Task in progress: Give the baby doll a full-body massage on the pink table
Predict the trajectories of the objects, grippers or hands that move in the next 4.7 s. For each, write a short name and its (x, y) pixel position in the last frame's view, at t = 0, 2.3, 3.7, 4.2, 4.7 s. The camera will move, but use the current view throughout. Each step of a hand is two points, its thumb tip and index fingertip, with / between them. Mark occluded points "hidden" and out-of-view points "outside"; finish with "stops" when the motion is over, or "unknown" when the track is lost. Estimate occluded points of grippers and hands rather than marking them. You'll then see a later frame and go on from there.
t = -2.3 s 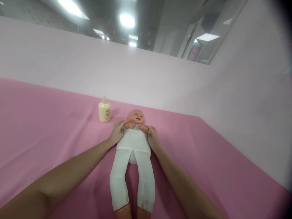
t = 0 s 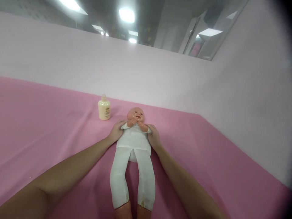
right hand: (148, 131)/(144, 125) (154, 126)/(160, 118) (159, 128)/(166, 124) (160, 128)/(166, 124) unknown

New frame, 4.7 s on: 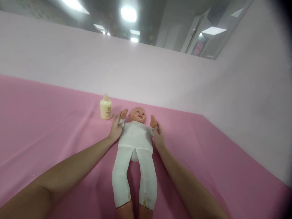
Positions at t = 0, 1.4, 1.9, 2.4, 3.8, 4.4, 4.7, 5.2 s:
left hand: (122, 122)/(122, 111) (123, 122)/(121, 111) (114, 120)/(108, 113) (121, 122)/(121, 111) (112, 119)/(106, 115) (111, 117)/(106, 114) (118, 117)/(115, 110) (129, 126)/(132, 120)

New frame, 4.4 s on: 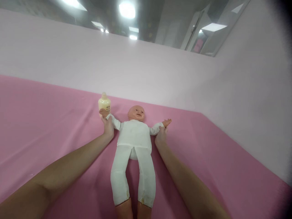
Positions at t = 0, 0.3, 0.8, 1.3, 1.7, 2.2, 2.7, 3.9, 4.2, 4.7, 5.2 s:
left hand: (110, 115)/(105, 112) (117, 115)/(114, 109) (129, 124)/(131, 119) (126, 123)/(129, 117) (115, 115)/(112, 109) (111, 117)/(107, 113) (118, 117)/(113, 109) (120, 119)/(118, 111) (111, 117)/(108, 115) (113, 117)/(108, 115) (124, 120)/(119, 109)
right hand: (160, 126)/(166, 121) (155, 126)/(158, 118) (150, 131)/(145, 125) (148, 130)/(146, 121) (156, 124)/(157, 117) (163, 126)/(163, 121) unknown

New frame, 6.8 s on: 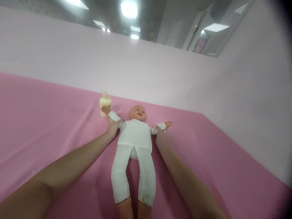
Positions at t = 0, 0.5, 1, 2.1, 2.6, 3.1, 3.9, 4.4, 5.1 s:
left hand: (121, 118)/(113, 113) (119, 119)/(113, 114) (122, 123)/(127, 114) (121, 120)/(115, 115) (116, 118)/(111, 115) (122, 120)/(123, 112) (124, 125)/(131, 119) (118, 118)/(115, 111) (114, 117)/(109, 113)
right hand: (156, 126)/(164, 123) (154, 127)/(164, 121) (152, 128)/(150, 120) (154, 126)/(160, 119) (156, 127)/(164, 126) (154, 127)/(156, 119) (151, 132)/(144, 125) (153, 126)/(156, 119) (157, 126)/(169, 120)

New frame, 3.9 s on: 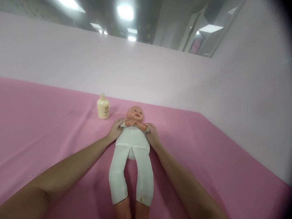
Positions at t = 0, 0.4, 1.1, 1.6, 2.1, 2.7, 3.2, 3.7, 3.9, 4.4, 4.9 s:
left hand: (122, 126)/(128, 120) (116, 119)/(112, 112) (112, 119)/(107, 114) (121, 123)/(122, 112) (121, 126)/(130, 118) (120, 121)/(117, 114) (113, 118)/(109, 117) (120, 119)/(116, 110) (124, 121)/(123, 112) (124, 126)/(129, 117) (120, 119)/(120, 117)
right hand: (149, 133)/(142, 125) (151, 126)/(153, 119) (155, 126)/(167, 120) (150, 128)/(149, 120) (148, 131)/(141, 125) (149, 127)/(149, 120) (155, 126)/(164, 122) unknown

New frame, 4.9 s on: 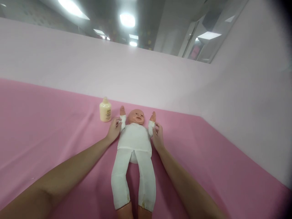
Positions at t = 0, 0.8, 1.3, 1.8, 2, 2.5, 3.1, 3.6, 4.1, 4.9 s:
left hand: (122, 122)/(121, 120) (122, 125)/(124, 121) (121, 129)/(123, 121) (120, 131)/(121, 128) (122, 131)/(123, 126) (123, 123)/(121, 118) (123, 125)/(124, 122) (123, 125)/(121, 116) (121, 131)/(121, 127) (122, 122)/(122, 118)
right hand: (154, 127)/(154, 123) (152, 130)/(148, 129) (152, 132)/(151, 126) (149, 134)/(151, 134) (149, 135)/(150, 131) (151, 129)/(153, 124) (151, 129)/(150, 126) (152, 129)/(154, 122) (151, 135)/(155, 134) (152, 128)/(153, 121)

